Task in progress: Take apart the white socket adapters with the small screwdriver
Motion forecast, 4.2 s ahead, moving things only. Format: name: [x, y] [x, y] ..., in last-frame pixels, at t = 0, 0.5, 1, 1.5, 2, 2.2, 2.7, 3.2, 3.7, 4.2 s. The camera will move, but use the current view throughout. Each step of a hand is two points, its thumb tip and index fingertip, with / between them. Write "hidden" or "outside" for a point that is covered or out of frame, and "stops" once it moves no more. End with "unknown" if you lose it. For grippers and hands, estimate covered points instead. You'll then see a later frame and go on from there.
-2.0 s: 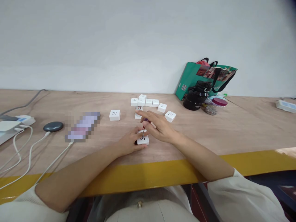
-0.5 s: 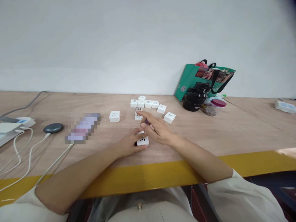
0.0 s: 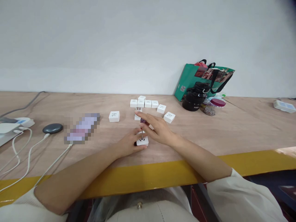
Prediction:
small red-handled screwdriver: [142, 126] [144, 126] [148, 124] [149, 121] hidden hidden hidden [159, 116] [146, 133] [155, 119]
white socket adapter: [142, 141] [143, 141] [142, 141] [126, 133] [114, 125] [113, 124] stops
socket adapter base with metal contacts: [137, 117] [137, 117] [137, 117] [137, 117] [136, 121] [137, 129] [139, 134] [139, 134] hidden hidden
white socket adapter cover: [169, 117] [169, 117] [169, 117] [169, 117] [169, 117] [169, 117] [154, 121] [152, 117] [138, 134] [138, 133]
left hand: [145, 146]/[150, 135] [146, 146]/[150, 136] [145, 146]/[149, 135] [127, 138]/[131, 128] [113, 127]/[119, 122] [123, 130]/[126, 118] [139, 138]/[143, 130] [140, 140]/[141, 127] [141, 146]/[138, 122] [139, 140]/[141, 125]
right hand: [142, 124]/[134, 114] [142, 125]/[134, 115] [144, 120]/[138, 111] [144, 121]/[144, 113] [141, 125]/[139, 118] [145, 126]/[144, 118] [155, 125]/[155, 116] [152, 120]/[153, 112] [140, 143]/[136, 127] [153, 120]/[151, 117]

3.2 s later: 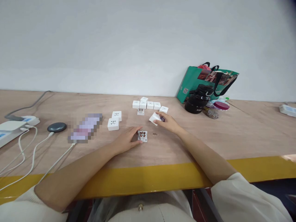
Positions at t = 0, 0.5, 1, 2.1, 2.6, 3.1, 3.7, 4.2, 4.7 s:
small red-handled screwdriver: [161, 118] [148, 135] [157, 121] [152, 120] [149, 128] [147, 132] [146, 134] [153, 124] [150, 123]
white socket adapter cover: [155, 119] [141, 135] [141, 134] [143, 138] stops
left hand: [142, 142]/[143, 128] [143, 147]/[140, 123] [141, 141]/[143, 126] [145, 146]/[146, 131] [144, 144]/[145, 130] [144, 145]/[145, 131] [144, 145]/[144, 130] [144, 145]/[148, 133] [144, 145]/[147, 133]
right hand: [154, 121]/[155, 113] [142, 144]/[138, 128] [155, 122]/[153, 118] [151, 119]/[149, 120] [143, 130]/[143, 132] [144, 134]/[143, 136] [143, 136]/[143, 138] [154, 109]/[154, 117] [149, 115]/[149, 121]

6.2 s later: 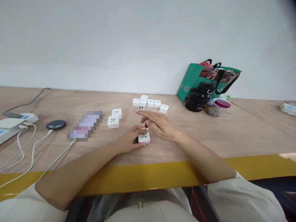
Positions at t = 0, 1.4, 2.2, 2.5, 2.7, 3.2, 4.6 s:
white socket adapter cover: [144, 137] [143, 137] [144, 137] [144, 137] [144, 137] [144, 137] [114, 130]
socket adapter base with metal contacts: [141, 109] [141, 109] [141, 109] [141, 109] [141, 109] [141, 109] [140, 114]
left hand: [145, 144]/[149, 131] [145, 144]/[148, 131] [145, 144]/[148, 132] [145, 144]/[148, 132] [145, 144]/[148, 132] [145, 144]/[148, 132] [112, 134]/[119, 127]
right hand: [146, 121]/[135, 114] [146, 120]/[137, 110] [145, 120]/[139, 112] stops

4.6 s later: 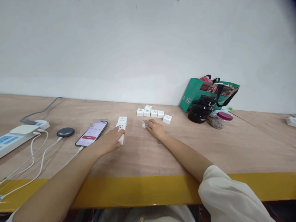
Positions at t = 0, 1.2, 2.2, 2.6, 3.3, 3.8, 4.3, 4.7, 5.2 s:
small red-handled screwdriver: hidden [162, 133] [160, 139] [164, 131] [156, 136] [155, 138] [157, 134] stops
socket adapter base with metal contacts: [145, 124] [148, 142] hidden hidden hidden hidden hidden hidden hidden
white socket adapter cover: [167, 119] [157, 131] [150, 142] [151, 142] [151, 142] [150, 143] stops
left hand: [118, 143]/[124, 135] [145, 147]/[149, 142] [149, 149]/[148, 132] [149, 148]/[151, 138] [149, 148]/[150, 136] [149, 149]/[150, 135] [152, 152]/[153, 138] stops
right hand: [147, 126]/[145, 121] [158, 135]/[156, 128] [153, 142]/[149, 134] [162, 132]/[158, 131] [151, 138]/[150, 140] [152, 139]/[151, 140] [159, 120]/[158, 126] stops

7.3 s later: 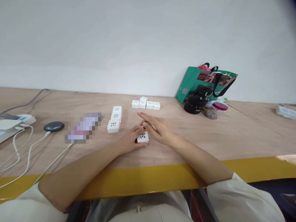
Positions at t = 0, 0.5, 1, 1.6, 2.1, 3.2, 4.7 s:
small red-handled screwdriver: [144, 128] [146, 126] [148, 125] [148, 126] [151, 124] [144, 132] [151, 128]
white socket adapter cover: [142, 137] [143, 137] [143, 137] [143, 137] [142, 139] [112, 136] [143, 142]
left hand: [147, 144]/[149, 130] [147, 145]/[148, 130] [147, 145]/[148, 130] [147, 145]/[149, 131] [145, 145]/[148, 132] [139, 150]/[143, 148] [146, 148]/[148, 134]
right hand: [147, 124]/[137, 114] [146, 123]/[138, 116] [147, 124]/[139, 116] [146, 125]/[139, 116] [150, 117]/[147, 110] [142, 132]/[141, 132] [151, 115]/[151, 120]

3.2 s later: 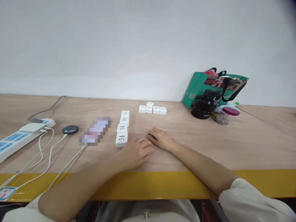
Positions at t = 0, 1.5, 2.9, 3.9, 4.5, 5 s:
small red-handled screwdriver: [152, 136] [159, 132] [155, 133] [155, 131] stops
white socket adapter cover: [122, 139] [151, 146] stops
left hand: [147, 154]/[151, 152] [153, 152]/[155, 138] [154, 152]/[156, 140] [156, 155]/[157, 138] [155, 154]/[157, 137] [156, 152]/[157, 136]
right hand: [149, 136]/[149, 136] [159, 119]/[159, 125] [155, 124]/[152, 124] [155, 128]/[152, 124] stops

